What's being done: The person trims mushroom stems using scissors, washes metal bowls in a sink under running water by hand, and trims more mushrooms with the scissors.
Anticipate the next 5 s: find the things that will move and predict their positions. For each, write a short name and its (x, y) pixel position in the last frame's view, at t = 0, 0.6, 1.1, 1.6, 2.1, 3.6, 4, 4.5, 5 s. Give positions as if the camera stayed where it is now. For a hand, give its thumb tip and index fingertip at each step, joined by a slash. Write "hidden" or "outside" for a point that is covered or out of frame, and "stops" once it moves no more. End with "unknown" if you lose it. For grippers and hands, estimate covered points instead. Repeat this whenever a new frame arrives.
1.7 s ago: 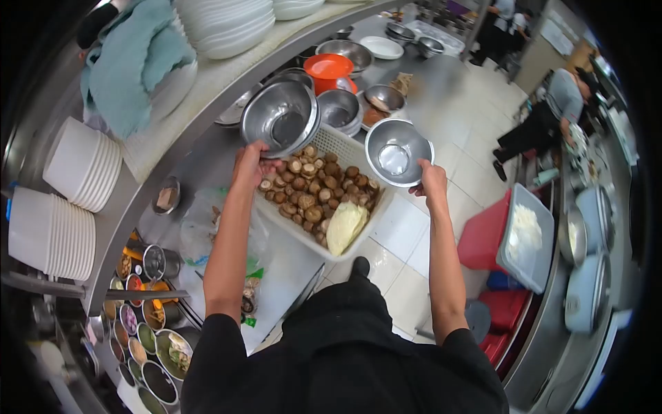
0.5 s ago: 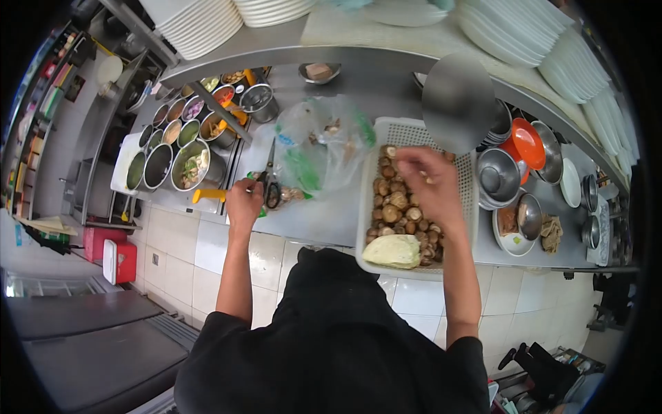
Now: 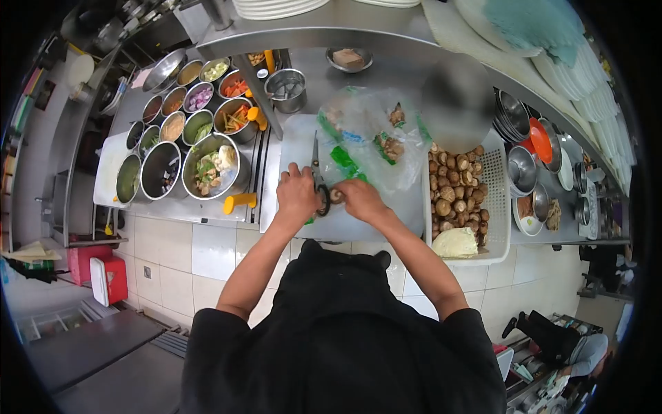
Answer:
black-handled kitchen scissors: (317, 176) (312, 170) (289, 186) (291, 214) (289, 223) (253, 207) (277, 203) (295, 221) (289, 216)
green and clear mushroom packet: (339, 174) (339, 174) (339, 174) (339, 174) (339, 174) (339, 174) (339, 174) (320, 193) (315, 193)
shiitake mushroom: (336, 195) (332, 196) (330, 195) (358, 185) (346, 182) hidden hidden hidden hidden
shiitake mushroom: hidden hidden hidden hidden hidden (346, 200) (346, 200) (346, 186) (346, 172)
left hand: (314, 197)/(306, 181) (319, 203)/(311, 189) (295, 201)/(271, 208) (279, 243)/(271, 242) (264, 249)/(255, 243) (250, 237)/(241, 241) (277, 226)/(267, 230) (284, 249)/(271, 251) (273, 244)/(263, 244)
right hand: (347, 196)/(336, 191) (330, 206)/(329, 188) (330, 204)/(333, 189) (344, 192)/(350, 175) (331, 194)/(343, 164) (400, 158)/(401, 153) (362, 184)/(354, 175) (352, 202)/(351, 197) (338, 183)/(341, 162)

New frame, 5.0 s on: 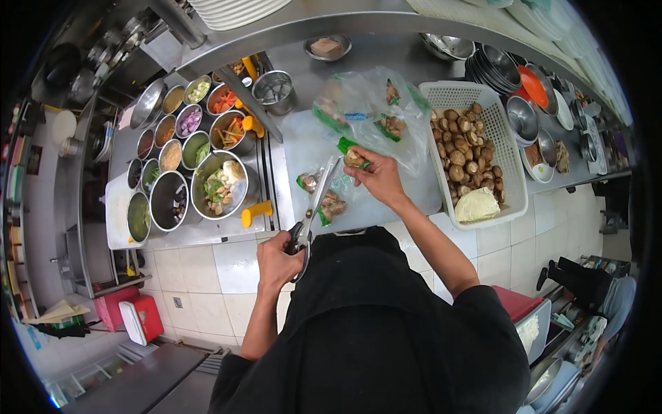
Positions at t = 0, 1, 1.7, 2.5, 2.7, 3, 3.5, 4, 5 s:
black-handled kitchen scissors: (309, 215) (306, 219) (282, 236) (295, 234) (302, 230) (305, 226) (301, 227) (301, 225) (311, 226)
shiitake mushroom: (355, 158) (327, 169) hidden hidden hidden hidden hidden hidden hidden
left hand: (299, 246)/(289, 249) (296, 251)/(286, 249) (281, 259)/(276, 264) (290, 260)/(282, 265) (296, 261)/(286, 265) (301, 252)/(291, 257) (301, 250)/(289, 256) (298, 253)/(287, 257) (297, 256)/(289, 255)
right hand: (349, 171)/(348, 150) (324, 177)/(322, 164) (357, 117)/(355, 112) (334, 201)/(333, 189) (329, 201)/(328, 188) (336, 203)/(327, 189) (332, 205)/(326, 191) (343, 188)/(341, 176) (333, 184)/(328, 176)

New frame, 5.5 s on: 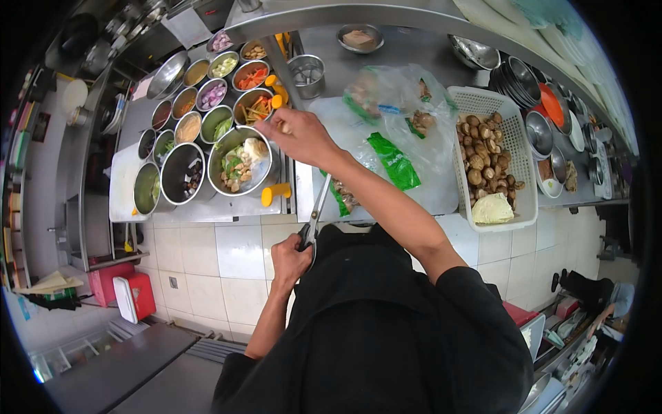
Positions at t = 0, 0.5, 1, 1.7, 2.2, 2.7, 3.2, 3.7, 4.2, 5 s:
black-handled kitchen scissors: (316, 215) (319, 205) (308, 212) (331, 203) (336, 205) (335, 205) (315, 222) (304, 216) (308, 204) (325, 189)
shiitake mushroom: hidden hidden hidden (382, 158) (375, 156) (368, 159) hidden hidden hidden hidden
left hand: (306, 244)/(298, 248) (312, 230)/(303, 235) (305, 243)/(298, 247) (322, 232)/(312, 233) (318, 233)/(309, 228) (316, 233)/(308, 231) (304, 252)/(294, 251) (299, 248)/(290, 252) (309, 228)/(301, 234) (325, 212)/(317, 216)
right hand: (265, 130)/(278, 131) (480, 144)/(487, 134) (346, 178)/(338, 162) (385, 148)/(377, 149) (383, 162)/(371, 144) (372, 166)/(365, 149) (334, 124)/(339, 128) (268, 132)/(267, 130) (474, 153)/(479, 141) (332, 168)/(336, 163)

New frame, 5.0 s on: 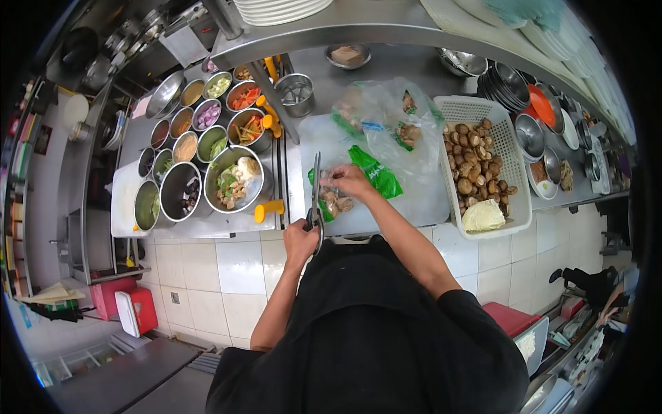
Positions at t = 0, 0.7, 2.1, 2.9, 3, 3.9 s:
black-handled kitchen scissors: (316, 205) (324, 207) (325, 228) (305, 227) (310, 223) (318, 236)
green and clear mushroom packet: (354, 183) (370, 196) (368, 195) (368, 195) (368, 195) (368, 201)
shiitake mushroom: hidden (378, 192) (358, 186) hidden hidden hidden
left hand: (317, 227)/(309, 231) (324, 227)/(313, 233) (309, 254)/(300, 253) (299, 255)/(290, 261) (302, 252)/(294, 257) (305, 265)/(296, 267)
right hand: (322, 184)/(327, 179) (373, 190)/(377, 185) (355, 187)/(355, 181) (417, 148)/(416, 144) (460, 160)/(462, 154) (359, 206)/(359, 201)

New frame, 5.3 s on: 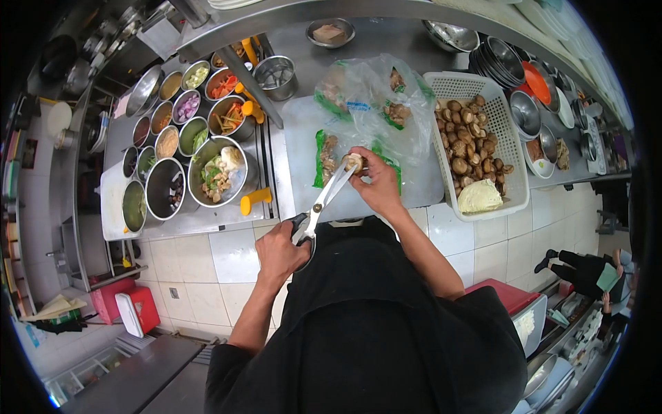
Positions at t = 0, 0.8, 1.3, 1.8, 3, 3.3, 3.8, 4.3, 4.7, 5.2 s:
black-handled kitchen scissors: (318, 208) (313, 218) (291, 221) (299, 201) (299, 207) (303, 207) (312, 204) (310, 205) (290, 220) (288, 202)
shiitake mushroom: hidden hidden hidden hidden (327, 163) (340, 161) (358, 157) (340, 160) hidden hidden
left hand: (303, 239)/(293, 232) (298, 245)/(288, 245) (283, 248)/(276, 250) (287, 228)/(279, 233) (293, 239)/(286, 243) (298, 237)/(288, 239) (297, 233)/(286, 232) (294, 236)/(286, 234) (284, 251)/(275, 255) (287, 228)/(279, 235)
right hand: (351, 176)/(353, 150) (350, 152)/(351, 153) (218, 151)/(226, 141) (475, 151)/(482, 148) (326, 168)/(330, 163) (335, 166)/(342, 157) (351, 167)/(358, 144) (338, 164)/(335, 148) (281, 132)/(282, 122) (395, 133)/(389, 115)

